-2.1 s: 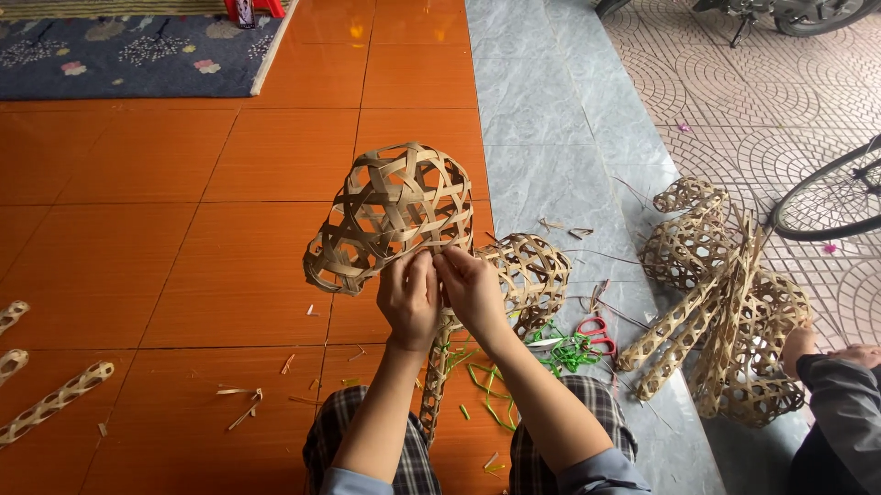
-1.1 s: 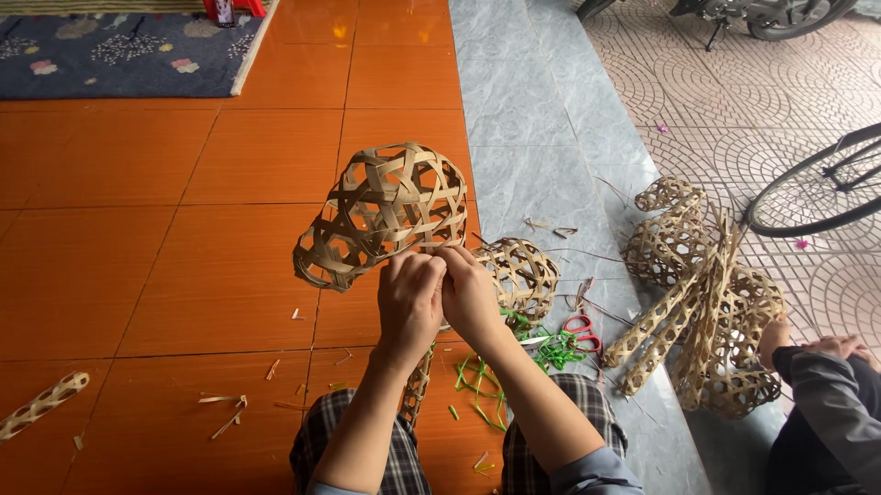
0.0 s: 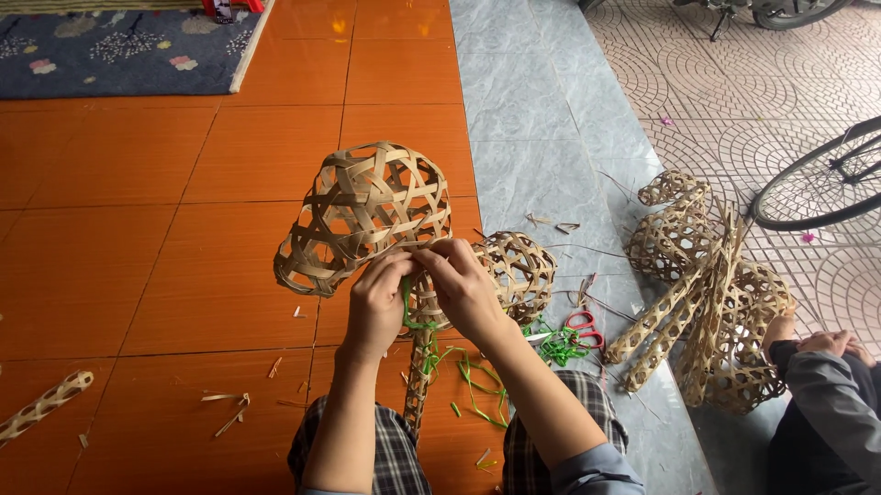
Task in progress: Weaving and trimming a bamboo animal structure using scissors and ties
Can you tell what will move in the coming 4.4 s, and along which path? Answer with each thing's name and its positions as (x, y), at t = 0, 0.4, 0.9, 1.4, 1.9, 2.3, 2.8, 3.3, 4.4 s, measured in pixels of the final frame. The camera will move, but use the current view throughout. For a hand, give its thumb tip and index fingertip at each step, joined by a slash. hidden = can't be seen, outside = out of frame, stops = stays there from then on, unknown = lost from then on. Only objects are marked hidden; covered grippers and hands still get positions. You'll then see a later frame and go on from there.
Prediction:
woven bamboo animal frame: (406, 237) (399, 234) (401, 237) (394, 241) (405, 249) (387, 234) (369, 228) (359, 233) (355, 227)
green plastic tie string: (412, 302) (408, 303) (427, 321) (407, 302) (394, 322) (393, 316) (387, 302) (375, 268) (408, 227)
left hand: (404, 268)/(415, 271) (420, 268)/(417, 275) (418, 274)/(423, 291) (411, 265)/(413, 261) (392, 275)/(397, 275) (415, 264)/(411, 275) (382, 259)/(382, 265) (371, 251)/(370, 253) (361, 253)/(361, 244)
right hand: (430, 260)/(411, 254) (423, 263)/(423, 265) (423, 265)/(415, 254) (418, 263)/(409, 261) (437, 243)/(442, 255) (427, 248)/(424, 256) (376, 262)/(377, 261) (381, 267)/(379, 272) (374, 260)/(363, 260)

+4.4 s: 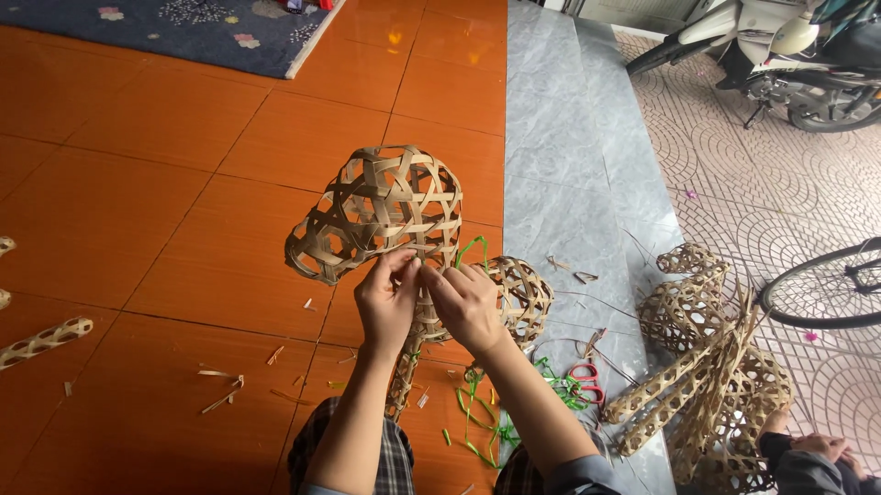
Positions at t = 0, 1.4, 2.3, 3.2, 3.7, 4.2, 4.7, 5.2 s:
woven bamboo animal frame: (417, 239) (407, 252) (430, 256) (440, 251) (441, 249) (433, 255) (429, 252) (425, 239)
red-handled scissors: (582, 384) (582, 384) (582, 384) (597, 368) (577, 403) (628, 441) (662, 428) (476, 321)
green plastic tie string: (468, 250) (407, 278) (423, 315) (428, 309) (428, 310) (422, 329) (413, 335) (408, 336)
bundle of green plastic ties: (557, 392) (557, 392) (557, 392) (557, 392) (537, 423) (553, 444) stops
left hand: (415, 266)/(418, 257) (396, 264)/(399, 280) (409, 267)/(412, 271) (414, 274)/(416, 286) (416, 257)/(422, 268) (413, 257)/(418, 267) stops
right hand: (429, 275)/(419, 273) (420, 302)/(416, 305) (461, 461)/(458, 467) (597, 395)/(596, 387) (562, 424)/(572, 403) (647, 450)/(633, 414) (658, 429)/(670, 428) (490, 340)/(492, 345)

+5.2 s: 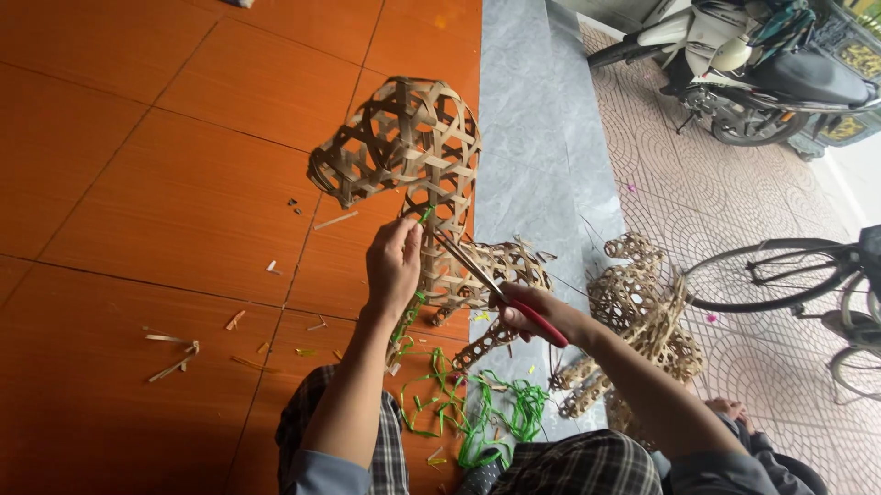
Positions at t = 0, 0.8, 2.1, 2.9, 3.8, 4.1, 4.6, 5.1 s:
woven bamboo animal frame: (434, 206) (443, 212) (469, 229) (446, 230) (452, 232) stops
red-handled scissors: (502, 293) (489, 300) hidden (467, 412) stops
green plastic tie string: (410, 305) (422, 301) (444, 297) (460, 293) (464, 290) (468, 285) (455, 333) (449, 335)
left hand: (416, 225)/(420, 230) (426, 241)/(427, 249) (453, 287)/(456, 293) (430, 267)/(430, 269) (438, 268)/(441, 270) (439, 267)/(443, 270) (444, 270)/(447, 271) (436, 268)/(439, 271)
right hand: (498, 312)/(493, 316) (488, 314)/(465, 313) (435, 309)/(429, 313) (466, 301)/(468, 305) (467, 301)/(465, 302) (474, 294)/(472, 296) (459, 281)/(450, 292) (456, 283)/(450, 296)

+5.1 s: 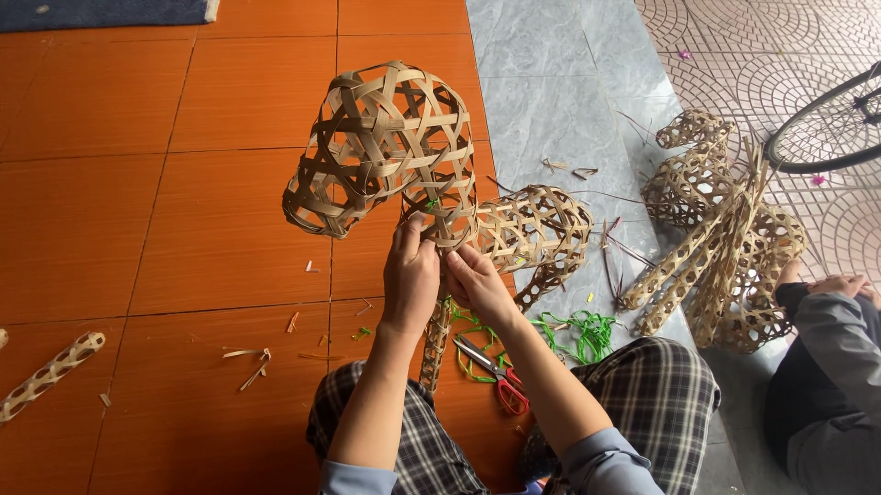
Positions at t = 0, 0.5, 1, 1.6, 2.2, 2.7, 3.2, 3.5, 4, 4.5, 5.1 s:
woven bamboo animal frame: (438, 199) (446, 200) (441, 200) (447, 198) (465, 194) (455, 196) (445, 200) (442, 200) (433, 198) (422, 191) (412, 194)
green plastic tie string: (458, 308) (452, 283) (466, 255) (472, 251) (449, 277) (461, 288) (449, 297) (444, 293) (435, 289) (437, 282) (437, 260)
left hand: (427, 244)/(431, 245) (435, 254)/(442, 248) (432, 270)/(434, 268) (468, 255)/(469, 256) (458, 259)/(462, 257) (453, 251)/(458, 256) (438, 258)/(441, 264) (434, 264)/(432, 281) (446, 261)/(454, 270) (434, 254)/(439, 259) (428, 253)/(435, 251)
right hand: (451, 253)/(449, 268) (448, 252)/(459, 245) (474, 259)/(467, 244) (475, 260)/(478, 258) (475, 249)/(467, 250) (465, 256)/(458, 248) (462, 254)/(465, 256) (474, 238)/(475, 246) (459, 248)/(459, 250) (453, 245)/(443, 248) (450, 261)/(448, 260)

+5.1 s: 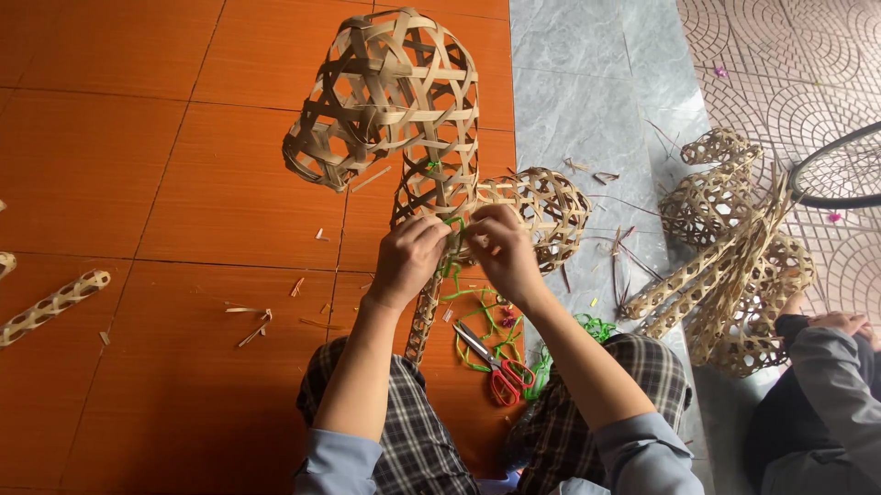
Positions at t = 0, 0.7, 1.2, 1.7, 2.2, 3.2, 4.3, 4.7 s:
woven bamboo animal frame: (438, 172) (434, 169) (434, 170) (427, 168) (440, 174) (446, 182) (429, 163) (425, 159)
red-handled scissors: (497, 367) (497, 367) (497, 367) (497, 367) (497, 367) (483, 362) (503, 284) (573, 359)
green plastic tie string: (453, 241) (447, 214) (443, 256) (438, 228) (433, 228) (410, 258) (429, 271) (416, 282)
left hand: (445, 233)/(452, 231) (437, 224)/(432, 203) (433, 233)/(435, 224) (436, 234)/(439, 238) (442, 234)/(438, 236) (422, 219)/(423, 223) (416, 220)/(417, 229) (414, 216)/(416, 227)
right hand: (467, 243)/(466, 242) (448, 228)/(443, 228) (444, 223)/(442, 227) (454, 216)/(450, 202) (428, 284)/(421, 261) (502, 373)/(499, 352) (501, 313)/(493, 309) (558, 363)/(573, 370)

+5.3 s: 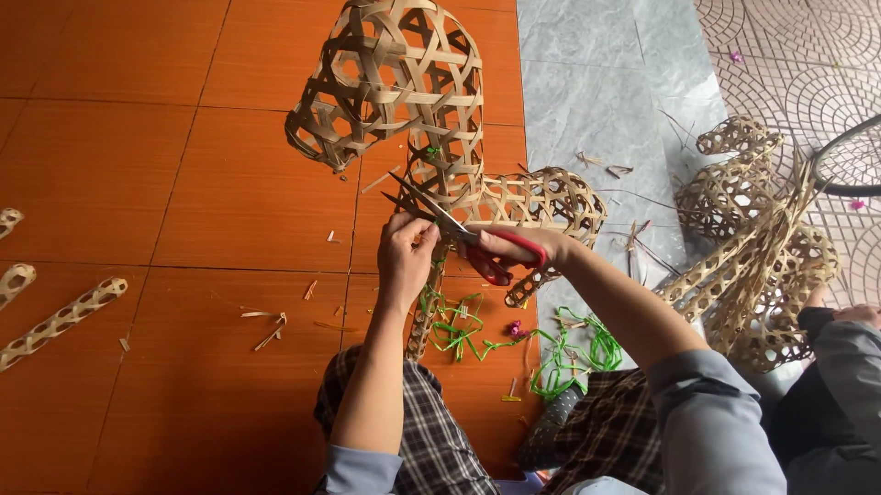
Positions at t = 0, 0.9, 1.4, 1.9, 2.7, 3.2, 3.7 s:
woven bamboo animal frame: (443, 165) (395, 175) (413, 196) (416, 201) (404, 201) (410, 203) (413, 208)
red-handled scissors: (468, 237) (581, 346) (659, 276) (668, 275) (645, 278) (616, 264) (613, 260)
green plastic tie string: (438, 305) (458, 303) stops
left hand: (434, 231)/(434, 243) (405, 208)/(382, 194) (355, 200)/(344, 206) (356, 201)/(344, 207) (360, 200)/(346, 204) (363, 203)/(349, 208) (367, 207)/(352, 216)
right hand: (474, 230)/(471, 268) (575, 360)/(587, 356) (657, 277)/(663, 262) (669, 282)/(675, 263) (645, 284)/(648, 274) (619, 273)/(629, 265) (616, 268)/(626, 261)

